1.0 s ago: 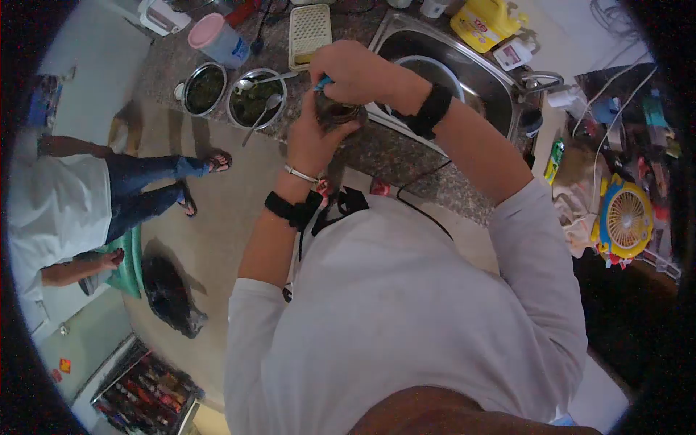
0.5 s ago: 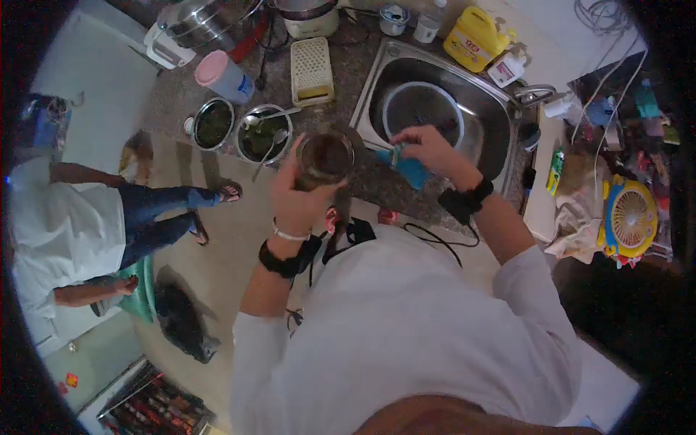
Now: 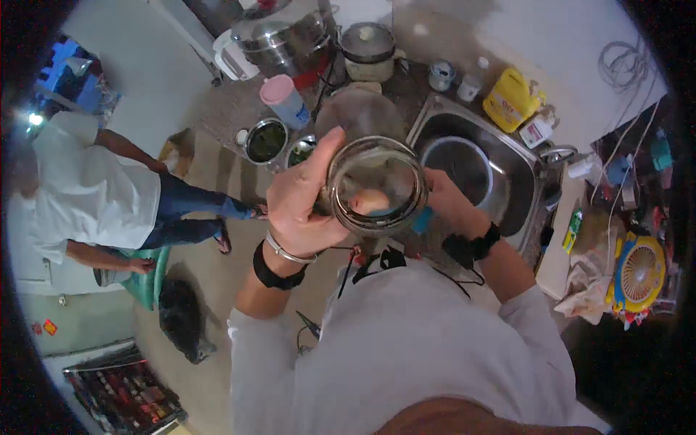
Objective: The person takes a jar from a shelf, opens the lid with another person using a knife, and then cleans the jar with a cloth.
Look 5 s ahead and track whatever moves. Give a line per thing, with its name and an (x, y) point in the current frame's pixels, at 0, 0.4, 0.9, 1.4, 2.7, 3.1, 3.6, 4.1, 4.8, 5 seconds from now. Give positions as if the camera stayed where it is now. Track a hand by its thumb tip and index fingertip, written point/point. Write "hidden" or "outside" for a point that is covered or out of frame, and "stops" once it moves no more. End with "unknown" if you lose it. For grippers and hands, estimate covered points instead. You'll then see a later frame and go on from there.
glass jar: (375, 185) (375, 186) (372, 169) (363, 163) (373, 151) (369, 152) (364, 157) stops
blue cloth: (422, 220) (421, 221) (420, 206) (416, 218) (392, 181) (393, 185) stops
left hand: (378, 198)/(338, 129) (366, 209)/(334, 149) (383, 199)/(355, 151) (373, 186)/(347, 151) (387, 169)/(359, 148) (382, 172)/(361, 147) (379, 178)/(361, 160) stops
right hand: (412, 200)/(400, 176) (413, 195)/(405, 186) (428, 187)/(425, 180) (431, 186)/(424, 182) (390, 163)/(394, 152) (391, 159)/(394, 150) (389, 156)/(389, 152) (391, 158)/(394, 153) (385, 162)/(389, 160) (390, 156)/(394, 153)

